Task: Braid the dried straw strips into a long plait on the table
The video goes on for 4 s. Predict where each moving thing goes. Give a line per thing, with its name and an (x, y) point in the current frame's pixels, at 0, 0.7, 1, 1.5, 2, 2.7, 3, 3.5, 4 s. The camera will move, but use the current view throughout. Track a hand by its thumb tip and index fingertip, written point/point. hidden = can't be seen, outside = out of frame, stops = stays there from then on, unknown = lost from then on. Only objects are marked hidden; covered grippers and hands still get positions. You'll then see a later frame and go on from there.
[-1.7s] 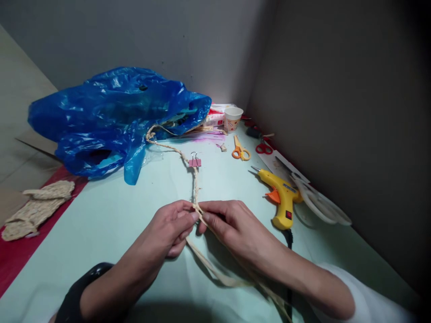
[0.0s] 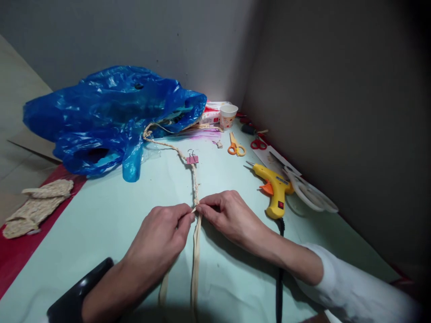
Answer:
braided straw strips: (196, 195) (194, 192) (195, 190) (196, 190) (196, 191) (193, 192) (192, 196) (186, 184) (190, 177)
pink binder clip: (192, 160) (192, 160) (192, 160) (192, 160) (192, 160) (192, 160) (192, 160) (189, 152) (196, 143)
left hand: (196, 214)/(192, 233) (193, 227)/(198, 236) (194, 212)/(195, 225) (203, 207)/(199, 216) (201, 210)/(193, 224) (200, 210)/(190, 222) (199, 210)/(195, 224) (190, 203)/(185, 214) (186, 194)/(179, 205)
right hand: (202, 207)/(214, 224) (200, 210)/(212, 223) (199, 209)/(200, 224) (202, 208)/(199, 202) (209, 217)/(209, 222) (195, 240)/(195, 242) (207, 164)/(204, 163) (191, 149)/(192, 148) (196, 135)/(198, 138)

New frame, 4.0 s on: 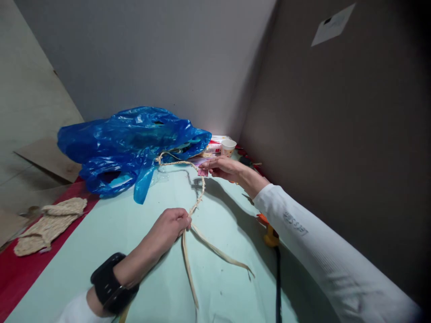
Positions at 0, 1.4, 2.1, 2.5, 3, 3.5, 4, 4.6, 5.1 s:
braided straw strips: (197, 203) (193, 189) (200, 192) (203, 198) stops
pink binder clip: (203, 172) (216, 186) (221, 175) stops
left hand: (193, 219)/(187, 229) (186, 200)/(176, 204) (195, 205)/(191, 214) (201, 210)/(192, 224) (204, 212)/(196, 228) (204, 214)/(196, 230) (201, 215)/(194, 229) stops
right hand: (204, 166)/(205, 168) (215, 184)/(212, 183) (200, 196)/(194, 199) (204, 194)/(202, 200) (208, 191)/(208, 197) (208, 194)/(207, 200) (204, 201)/(205, 205) (207, 192)/(208, 201) (202, 203)/(206, 198)

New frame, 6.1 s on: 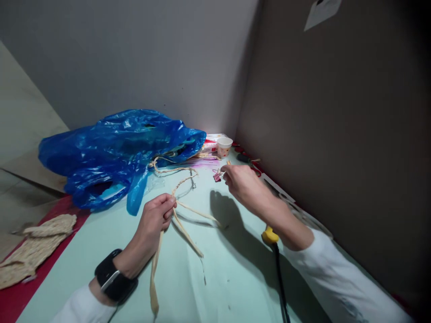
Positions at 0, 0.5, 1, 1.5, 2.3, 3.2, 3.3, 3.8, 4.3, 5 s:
braided straw strips: (176, 189) (173, 189) (177, 191) (184, 197) (186, 202) (187, 203) (187, 202) (189, 202) (188, 210) (188, 191)
pink binder clip: (218, 177) (216, 175) (204, 182) (194, 196) (193, 199) (196, 198) (197, 197) (197, 199) (196, 203) (192, 183)
left hand: (177, 198)/(171, 209) (177, 198)/(170, 209) (180, 199)/(176, 210) (186, 203)/(179, 213) (189, 205)/(181, 216) (188, 207)/(181, 218) (187, 207)/(180, 218) (190, 209)/(185, 219) (188, 217)/(178, 222) (192, 198)/(186, 207)
right hand: (231, 182)/(224, 183) (218, 184)/(214, 183) (206, 181)/(208, 184) (200, 200)/(194, 192) (197, 199)/(193, 193) (201, 198)/(197, 194) (201, 199)/(199, 194) (201, 200)/(198, 196) (201, 204)/(197, 199) (194, 183)/(192, 183)

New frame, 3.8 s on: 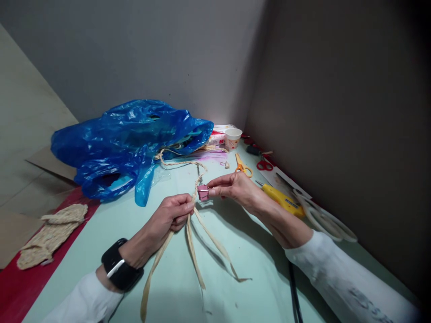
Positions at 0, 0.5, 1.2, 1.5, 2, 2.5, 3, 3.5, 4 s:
braided straw strips: (195, 196) (194, 204) (194, 184) (196, 184) (201, 188) (198, 188) (200, 194) stops
pink binder clip: (203, 193) (203, 197) (198, 176) (198, 177) (204, 182) (197, 181) (204, 184) stops
left hand: (197, 203)/(191, 213) (195, 211)/(184, 216) (198, 191)/(193, 200) (202, 191)/(195, 197) (206, 194)/(198, 201) (203, 195)/(199, 201) (203, 200)/(196, 205) (204, 203)/(201, 212) (199, 201)/(200, 215)
right hand: (208, 193)/(205, 189) (208, 197)/(204, 193) (201, 176)/(198, 176) (203, 176)/(198, 180) (207, 181)/(202, 183) (205, 178)/(199, 181) (211, 190)/(209, 194) (206, 196)/(207, 209) (208, 199)/(202, 208)

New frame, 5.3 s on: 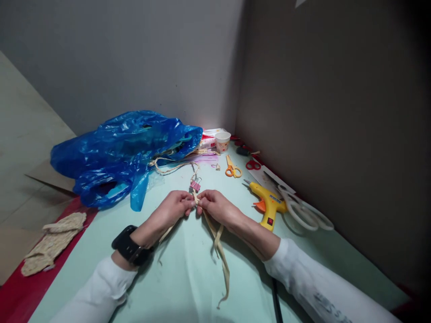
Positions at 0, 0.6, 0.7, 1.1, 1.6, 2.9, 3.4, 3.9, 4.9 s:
left hand: (197, 203)/(195, 210) (199, 201)/(196, 210) (199, 202)/(196, 209) (197, 205)/(189, 211) (199, 205)/(191, 211) (203, 206)/(200, 210) (203, 204)/(197, 210) (202, 206)/(192, 213) (200, 213)/(198, 227)
right hand: (200, 204)/(194, 206) (203, 204)/(199, 209) (205, 204)/(201, 209) (197, 223)/(190, 218) (197, 200)/(197, 213) (200, 206)/(200, 213) (204, 206)/(203, 210) (202, 226)/(197, 226) (204, 206)/(209, 217)

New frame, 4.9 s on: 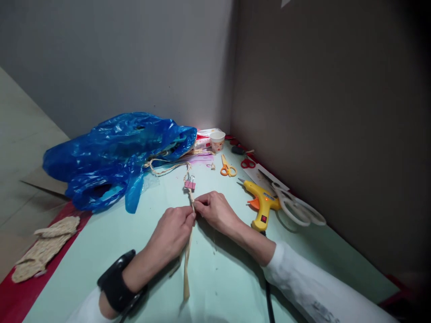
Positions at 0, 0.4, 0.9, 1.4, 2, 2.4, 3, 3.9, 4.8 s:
left hand: (194, 213)/(192, 227) (193, 203)/(189, 216) (196, 209)/(193, 211) (197, 205)/(193, 212) (194, 211)/(186, 214) (199, 209)/(194, 214) (200, 211)/(194, 215) (199, 226)/(199, 238) (198, 212)/(195, 218)
right hand: (198, 206)/(202, 217) (193, 203)/(196, 214) (198, 207)/(199, 215) (205, 205)/(202, 210) (190, 223)/(191, 222) (194, 206)/(197, 218) (200, 214)/(196, 215) (193, 207)/(192, 219) (202, 210)/(197, 208)

